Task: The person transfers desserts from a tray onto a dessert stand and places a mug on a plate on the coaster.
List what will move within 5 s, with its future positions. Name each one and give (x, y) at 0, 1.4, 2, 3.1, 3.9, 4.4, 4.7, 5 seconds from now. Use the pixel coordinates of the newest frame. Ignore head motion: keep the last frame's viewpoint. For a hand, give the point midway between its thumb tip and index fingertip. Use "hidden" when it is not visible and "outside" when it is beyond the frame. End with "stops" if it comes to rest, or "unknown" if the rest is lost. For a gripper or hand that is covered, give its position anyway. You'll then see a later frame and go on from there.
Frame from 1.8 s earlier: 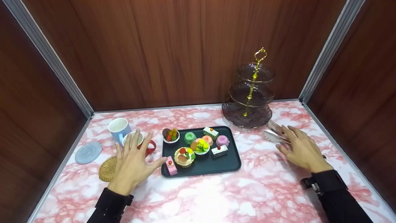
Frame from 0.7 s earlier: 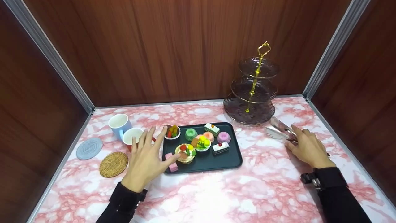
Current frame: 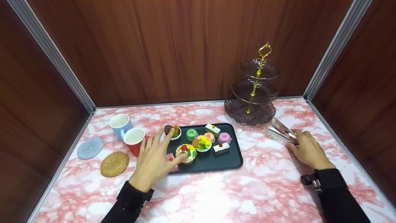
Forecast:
metal serving tongs: (283, 133) (280, 130) (273, 131) (248, 139) (236, 140) (227, 143) (223, 146) (220, 146)
left hand: (182, 141) (168, 143) (164, 151) (166, 157) stops
right hand: (293, 135) (289, 133) (281, 135) (257, 141) (245, 142) (235, 143) (231, 145) (227, 145)

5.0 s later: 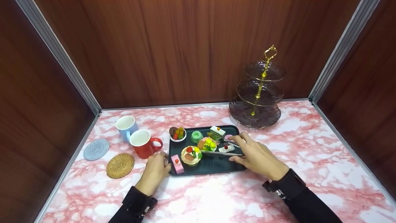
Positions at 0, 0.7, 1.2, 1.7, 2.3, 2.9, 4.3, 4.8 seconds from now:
metal serving tongs: (226, 148) (223, 149) (223, 148) (224, 148) (225, 143) (232, 134) (248, 119) (248, 115)
white tart with yellow and green fruit: (207, 145) (207, 145) (206, 146) (206, 145) (207, 138) (215, 126) (237, 108) (240, 105)
right hand: (232, 147) (231, 148) (232, 148) (234, 146) (235, 143) (241, 136) (255, 120) (257, 117)

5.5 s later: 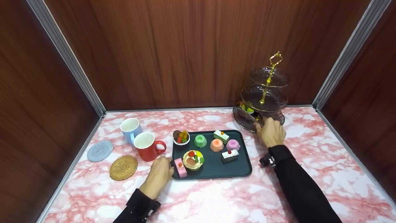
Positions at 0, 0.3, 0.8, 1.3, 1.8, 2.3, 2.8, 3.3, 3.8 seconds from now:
metal serving tongs: (251, 118) (251, 118) (251, 120) (254, 122) (256, 124) (247, 128) (233, 130) (220, 132) (212, 136)
right hand: (263, 123) (262, 122) (263, 123) (265, 125) (265, 127) (256, 132) (242, 133) (229, 135) (219, 138)

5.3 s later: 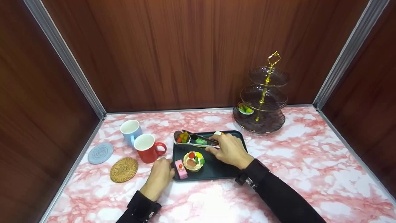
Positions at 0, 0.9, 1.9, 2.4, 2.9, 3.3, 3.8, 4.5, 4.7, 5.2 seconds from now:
metal serving tongs: (199, 141) (203, 138) (226, 131) (244, 129) (256, 128) (265, 128) (272, 129) (281, 127) stops
white tart with chocolate and fruit: (182, 138) (185, 131) (209, 121) (227, 117) (241, 114) (248, 116) (257, 117) (267, 116) (270, 116) (271, 114)
right hand: (211, 142) (215, 140) (237, 134) (254, 132) (268, 131) (275, 131) (282, 132) (290, 132) (292, 131) (290, 127)

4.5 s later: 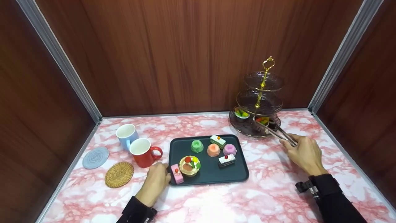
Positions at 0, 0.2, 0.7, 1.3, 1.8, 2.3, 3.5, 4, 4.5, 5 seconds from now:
metal serving tongs: (277, 131) (278, 130) (277, 128) (275, 124) (276, 125) (280, 129) (269, 133) (259, 136) (247, 142) (232, 157)
right hand: (286, 136) (287, 135) (285, 131) (280, 129) (282, 131) (287, 133) (278, 137) (269, 141) (257, 146) (244, 157)

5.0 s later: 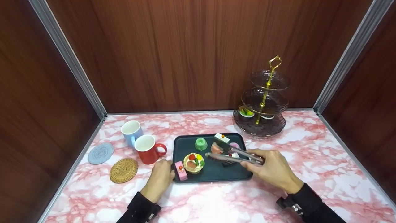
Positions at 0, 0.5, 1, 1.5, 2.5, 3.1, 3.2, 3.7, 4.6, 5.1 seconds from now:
metal serving tongs: (236, 155) (230, 164) (223, 167) (219, 167) (221, 167) (226, 160) (227, 159) (231, 155) (246, 143) (255, 139)
round cream tart with strawberry: (194, 163) (194, 163) (194, 163) (194, 163) (195, 161) (199, 152) (200, 151) (204, 146) (221, 132) (233, 127)
right hand: (248, 156) (241, 165) (235, 167) (232, 168) (233, 168) (238, 163) (239, 162) (243, 158) (257, 147) (265, 142)

